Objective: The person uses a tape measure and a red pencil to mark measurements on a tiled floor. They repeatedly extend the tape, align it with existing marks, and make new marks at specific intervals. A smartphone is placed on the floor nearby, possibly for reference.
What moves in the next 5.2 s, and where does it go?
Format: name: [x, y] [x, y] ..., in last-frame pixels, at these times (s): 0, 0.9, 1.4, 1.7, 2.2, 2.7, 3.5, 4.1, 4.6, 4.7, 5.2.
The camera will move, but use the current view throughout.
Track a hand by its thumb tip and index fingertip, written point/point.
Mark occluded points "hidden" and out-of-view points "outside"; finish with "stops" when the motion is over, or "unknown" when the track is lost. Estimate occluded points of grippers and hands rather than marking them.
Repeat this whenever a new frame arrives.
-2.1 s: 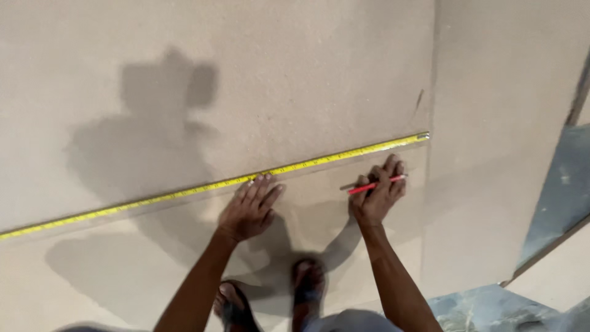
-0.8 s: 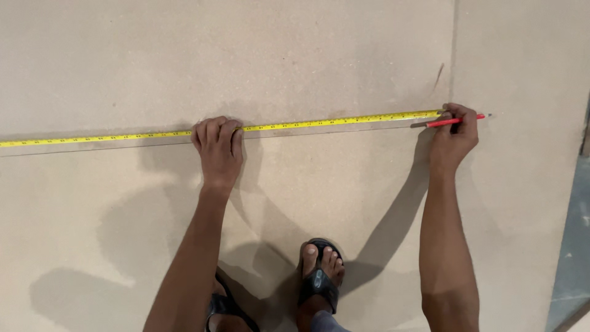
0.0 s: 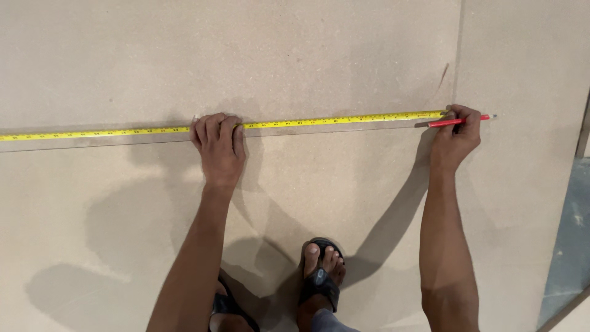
red pencil: [459, 121] [470, 134] [311, 182] [289, 167] [296, 163] [291, 164] [283, 174] [286, 177] [293, 173] [295, 171] [287, 174]
yellow tape measure: [251, 125] [256, 132] [260, 146] [262, 149] [261, 152] [258, 153] [262, 162] stops
left hand: [241, 127]/[238, 121] [247, 137]/[244, 124] [252, 149]/[249, 140] [254, 157]/[252, 144] [254, 158]/[249, 146] [254, 158]/[250, 147] [262, 168]/[256, 156] [263, 170]/[257, 158] [262, 169]/[257, 157] [260, 169]/[255, 157] [264, 164]/[259, 151]
right hand: [453, 114]/[452, 111] [473, 128]/[470, 117] [299, 164]/[294, 154] [280, 152]/[275, 139] [289, 146]/[282, 135] [285, 150]/[276, 139] [276, 163]/[266, 150] [279, 164]/[269, 151] [287, 162]/[280, 148] [288, 161]/[282, 147] [280, 160]/[272, 146]

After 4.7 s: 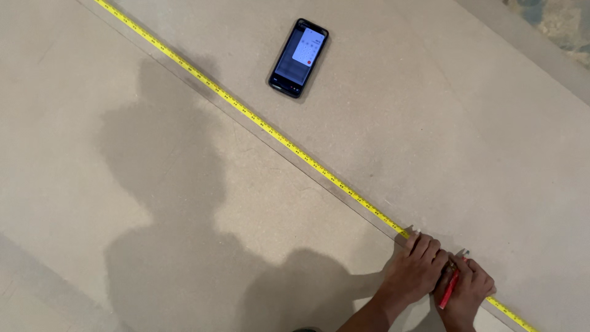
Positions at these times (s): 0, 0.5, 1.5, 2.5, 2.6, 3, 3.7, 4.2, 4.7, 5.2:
red pencil: [452, 284] [452, 284] outside [510, 318] [505, 313] [512, 297] [513, 298] [518, 304] [519, 304] [534, 310]
yellow tape measure: [446, 264] [445, 264] [453, 241] [451, 241] [451, 241] [450, 237] [452, 241] stops
left hand: [442, 266]/[440, 252] [444, 264]/[443, 249] [440, 236]/[446, 228] [441, 237]/[446, 233] [440, 236]/[446, 232] [439, 234]/[445, 229] [439, 237]/[446, 232] [444, 239]/[449, 234] stops
right hand: [447, 270]/[455, 256] [447, 266]/[455, 252] outside [503, 302]/[511, 290] [493, 290]/[498, 280] [489, 278]/[495, 273] [493, 280]/[500, 275] [496, 285]/[503, 278] [495, 283]/[504, 277] [506, 288]/[512, 282]

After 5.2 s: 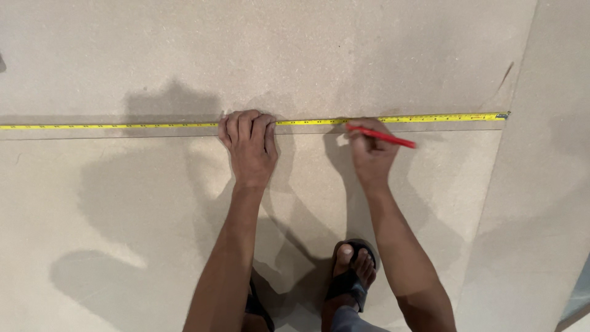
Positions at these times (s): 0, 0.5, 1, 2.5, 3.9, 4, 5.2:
red pencil: [382, 136] [363, 141] [364, 139] [363, 142] [362, 143] [362, 143] [375, 142]
right hand: [355, 131]/[352, 124] [340, 137]/[340, 129] [340, 136]/[338, 129] [340, 138]/[335, 131] [340, 139]/[336, 132] [340, 139]/[336, 132] [351, 136]/[347, 133]

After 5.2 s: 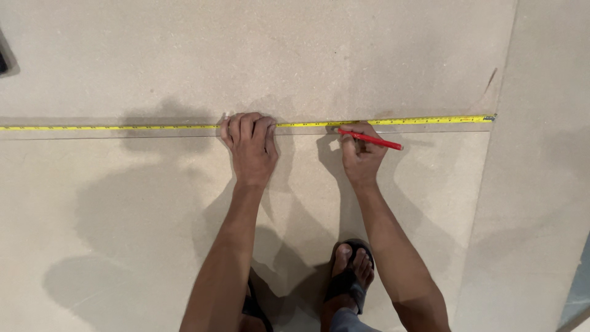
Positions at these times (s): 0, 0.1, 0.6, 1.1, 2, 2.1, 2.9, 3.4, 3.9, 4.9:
red pencil: [371, 139] [368, 140] [350, 140] [349, 138] [349, 139] [351, 139] [400, 152] [426, 99] [383, 105] [385, 110]
yellow tape measure: [284, 124] [283, 126] [282, 124] [282, 124] [282, 123] [281, 123] [286, 126] [277, 118] [296, 106] [303, 107]
left hand: [272, 128]/[272, 123] [272, 127]/[272, 122] [273, 126]/[273, 121] [274, 127]/[272, 121] [273, 126]/[271, 120] [274, 126]/[272, 120] [270, 131]/[272, 118] [230, 127]/[233, 117] [224, 115]/[223, 110] [214, 117]/[215, 111]
right hand: [347, 135]/[343, 131] [345, 135]/[343, 130] [330, 134]/[326, 126] [329, 134]/[325, 127] [330, 135]/[325, 128] [330, 135]/[325, 129] [379, 141]/[373, 131] [418, 103]/[410, 94] [375, 105]/[372, 97] [378, 104]/[380, 98]

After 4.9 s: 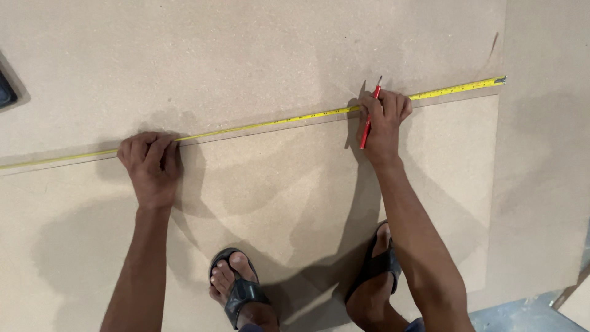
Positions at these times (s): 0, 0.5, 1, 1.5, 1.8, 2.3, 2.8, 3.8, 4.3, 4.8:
red pencil: [371, 115] [369, 114] [364, 116] [366, 116] [365, 117] [361, 118] [362, 118] [359, 116] [357, 111] [381, 118]
left hand: [173, 145]/[171, 139] [171, 149]/[171, 142] [170, 147]/[171, 141] [164, 143]/[166, 142] [162, 147]/[166, 142] [153, 150]/[159, 145] [154, 151]/[160, 147] [152, 152]/[158, 144] [146, 148]/[152, 142] [141, 137]/[140, 132]
right hand: [362, 108]/[362, 102] [361, 105]/[360, 100] [353, 109]/[353, 104] [357, 111]/[356, 106] [357, 110]/[356, 104] [351, 110]/[351, 105] [351, 110]/[351, 106] [348, 109]/[348, 104] [346, 108]/[346, 103] [372, 113]/[372, 112]

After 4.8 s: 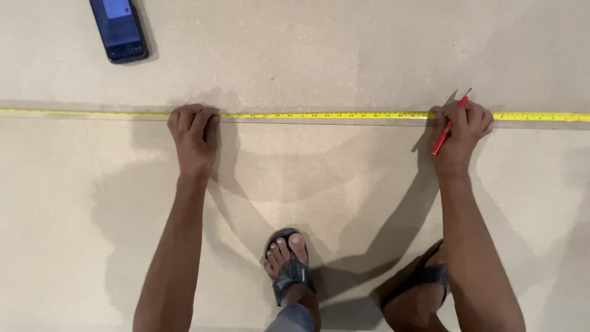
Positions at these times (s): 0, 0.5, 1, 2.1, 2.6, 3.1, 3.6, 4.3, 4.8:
red pencil: [450, 124] [447, 125] [434, 119] [442, 122] [466, 135] [473, 135] [329, 148] [321, 127] [317, 128]
yellow tape measure: [332, 115] [330, 116] [323, 119] [337, 123] [351, 122] [352, 116] [354, 116] [349, 113] [356, 117]
left hand: [216, 119]/[216, 114] [213, 120]/[211, 115] [195, 134]/[199, 130] [193, 141]/[200, 141] [224, 125]/[225, 120] [240, 114]/[241, 108] [248, 110]/[249, 102] [247, 111]/[247, 100] [250, 112]/[252, 103]
right hand: [440, 118]/[441, 116] [436, 118]/[437, 114] [423, 112]/[423, 106] [430, 115]/[434, 108] [453, 126]/[457, 117] [469, 139]/[466, 119] [327, 136]/[317, 116] [296, 123]/[296, 115] [297, 124]/[295, 112]

